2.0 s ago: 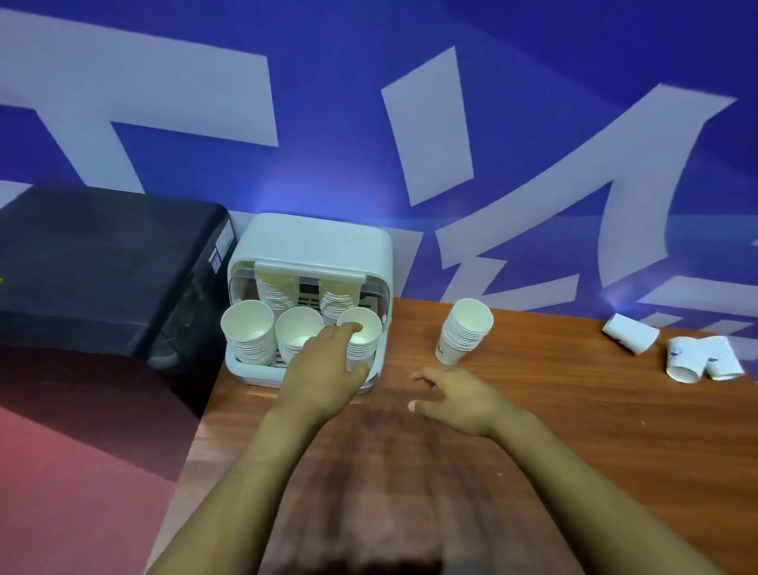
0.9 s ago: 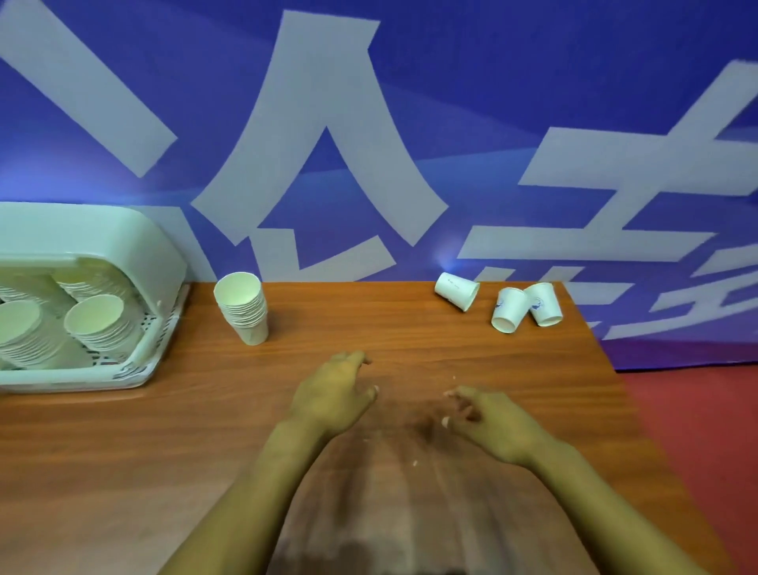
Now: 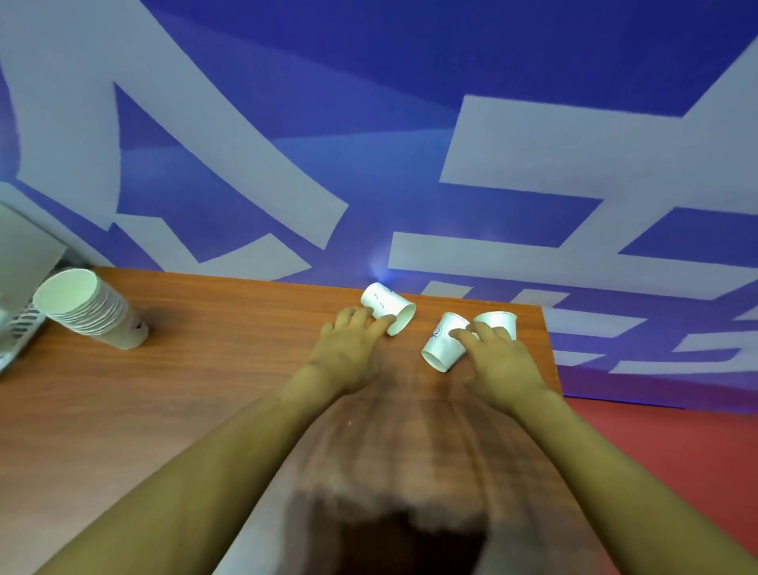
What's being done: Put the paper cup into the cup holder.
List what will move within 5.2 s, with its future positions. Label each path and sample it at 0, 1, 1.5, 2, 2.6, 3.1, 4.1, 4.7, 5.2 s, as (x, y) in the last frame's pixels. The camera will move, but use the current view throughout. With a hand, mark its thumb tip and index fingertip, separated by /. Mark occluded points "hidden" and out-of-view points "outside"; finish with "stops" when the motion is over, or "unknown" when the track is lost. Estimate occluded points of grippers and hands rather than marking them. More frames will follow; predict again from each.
white paper cup: (388, 307) (356, 345) (238, 392) outside outside outside outside outside hidden
white paper cup: (445, 341) (432, 353) (332, 412) (73, 472) (23, 459) outside outside outside outside
left hand: (376, 359)/(392, 311) (363, 365)/(355, 313) (246, 425)/(227, 353) outside outside outside outside outside outside
right hand: (468, 367)/(453, 325) (444, 368)/(438, 325) (324, 449)/(332, 371) (31, 517)/(91, 455) outside/(39, 430) outside outside outside outside

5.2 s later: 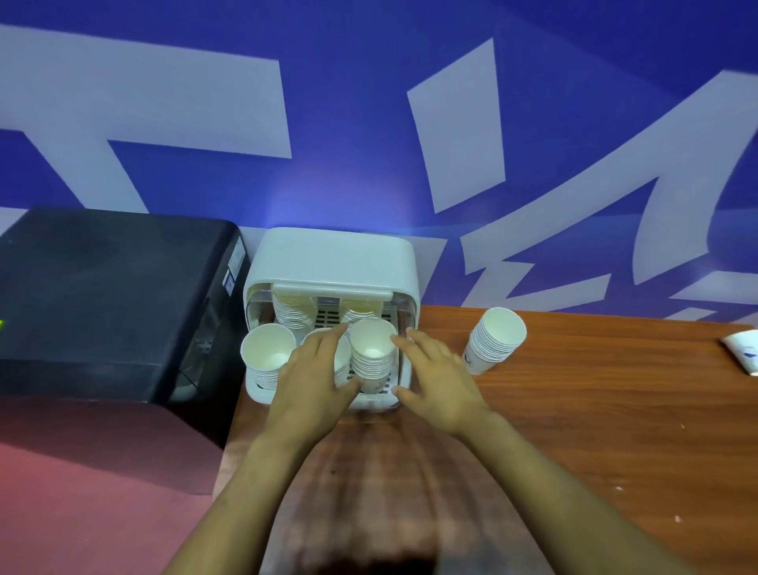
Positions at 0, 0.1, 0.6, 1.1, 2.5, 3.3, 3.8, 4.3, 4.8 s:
white paper cup: (744, 351) (744, 351) (744, 351) (744, 351) (744, 351) outside outside (646, 487) (546, 460)
left hand: (359, 376)/(346, 320) (372, 380)/(359, 325) (555, 449)/(542, 416) (684, 469)/(670, 443) outside/(738, 343) outside outside (692, 541)/(653, 475) (581, 507)/(547, 438)
right hand: (392, 384)/(392, 332) (407, 390)/(407, 344) (613, 469)/(600, 439) outside outside outside outside (688, 524)/(656, 461) (561, 498)/(545, 426)

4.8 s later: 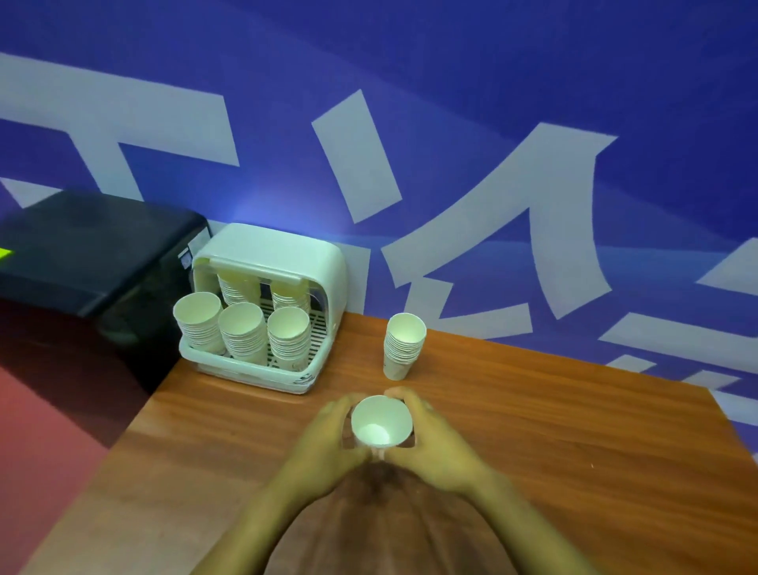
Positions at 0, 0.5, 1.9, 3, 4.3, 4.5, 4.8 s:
white paper cup: (381, 424) (274, 335) (293, 330) (295, 305) stops
stack of white paper cups: (403, 345) (403, 345) (403, 345) (403, 345) (326, 346) (283, 336) (271, 339)
stack of white paper cups: (244, 332) (244, 332) (250, 304) (242, 307) stops
stack of white paper cups: (290, 338) (290, 338) (288, 342) (291, 313) stops
left hand: (385, 456)/(379, 400) (256, 351)/(260, 305) (242, 336)/(267, 312) (285, 339)/(297, 324) (303, 360)/(313, 317) (259, 349)/(268, 307) (252, 350)/(260, 313)
right hand: (375, 450)/(382, 391) (256, 352)/(279, 308) (273, 345)/(304, 312) (315, 340)/(330, 323) (305, 366)/(331, 327) (258, 359)/(289, 319) (247, 362)/(272, 323)

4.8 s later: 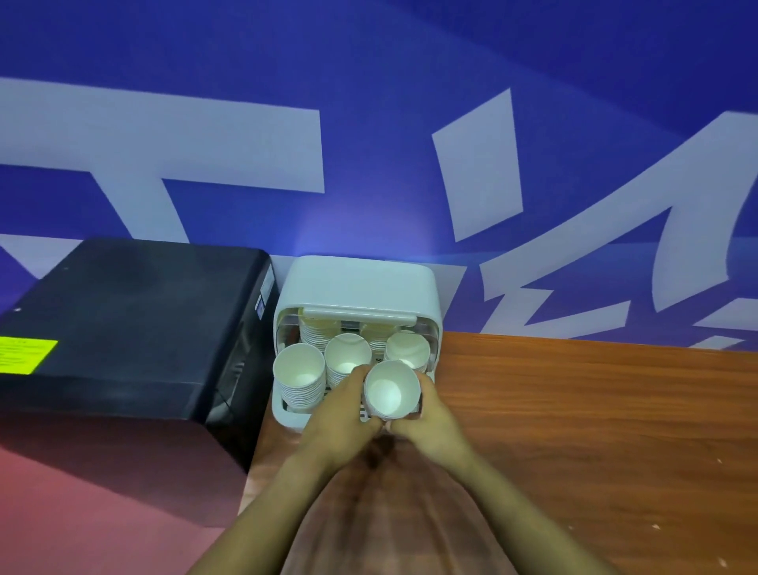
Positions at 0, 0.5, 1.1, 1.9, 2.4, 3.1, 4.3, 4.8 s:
stack of white paper cups: (391, 392) (386, 392) (387, 392) (366, 381) (361, 379) (362, 375) (360, 383) (362, 356)
stack of white paper cups: (300, 376) (300, 376) (300, 376) (300, 376) (297, 351) stops
stack of white paper cups: (348, 358) (347, 352) (349, 342) (347, 330) (347, 330) (347, 330) (347, 330) hidden
stack of white paper cups: (407, 354) (407, 354) (412, 351) (412, 368) (400, 376) (396, 381) (399, 379) (397, 359)
left hand: (389, 416)/(384, 370) (355, 392)/(358, 353) (341, 366)/(355, 352) (373, 392)/(359, 347) (369, 398)/(353, 352) (374, 361)/(357, 346) (359, 415)/(361, 348) (365, 394)/(358, 358)
right hand: (384, 431)/(397, 377) (391, 404)/(399, 369) (407, 373)/(406, 358) (419, 391)/(408, 384) (385, 385)/(397, 363) (363, 348)/(378, 356) (394, 401)/(399, 348) (388, 373)/(404, 330)

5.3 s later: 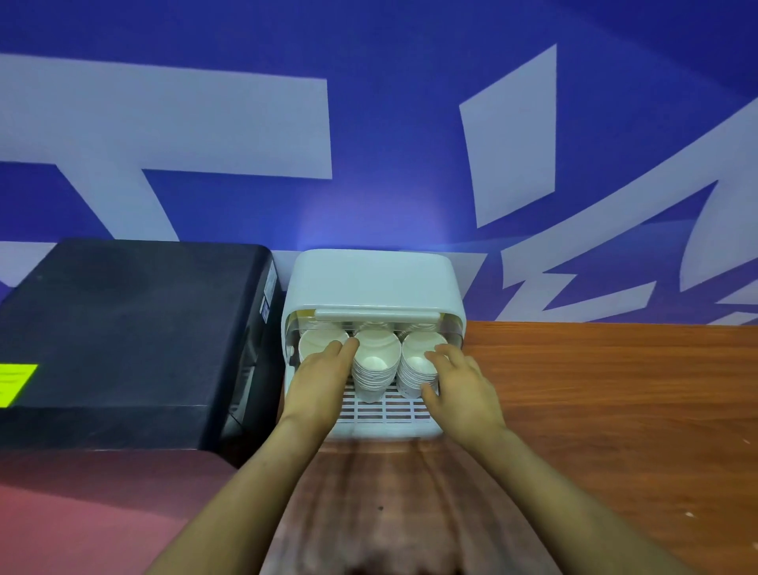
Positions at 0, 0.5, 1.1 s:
stack of white paper cups: (320, 351) (326, 369) (335, 390)
left hand: (323, 383)/(352, 336) (355, 326)/(356, 300) (327, 360)/(348, 328)
right hand: (423, 380)/(426, 347) (417, 330)/(419, 295) (427, 355)/(419, 325)

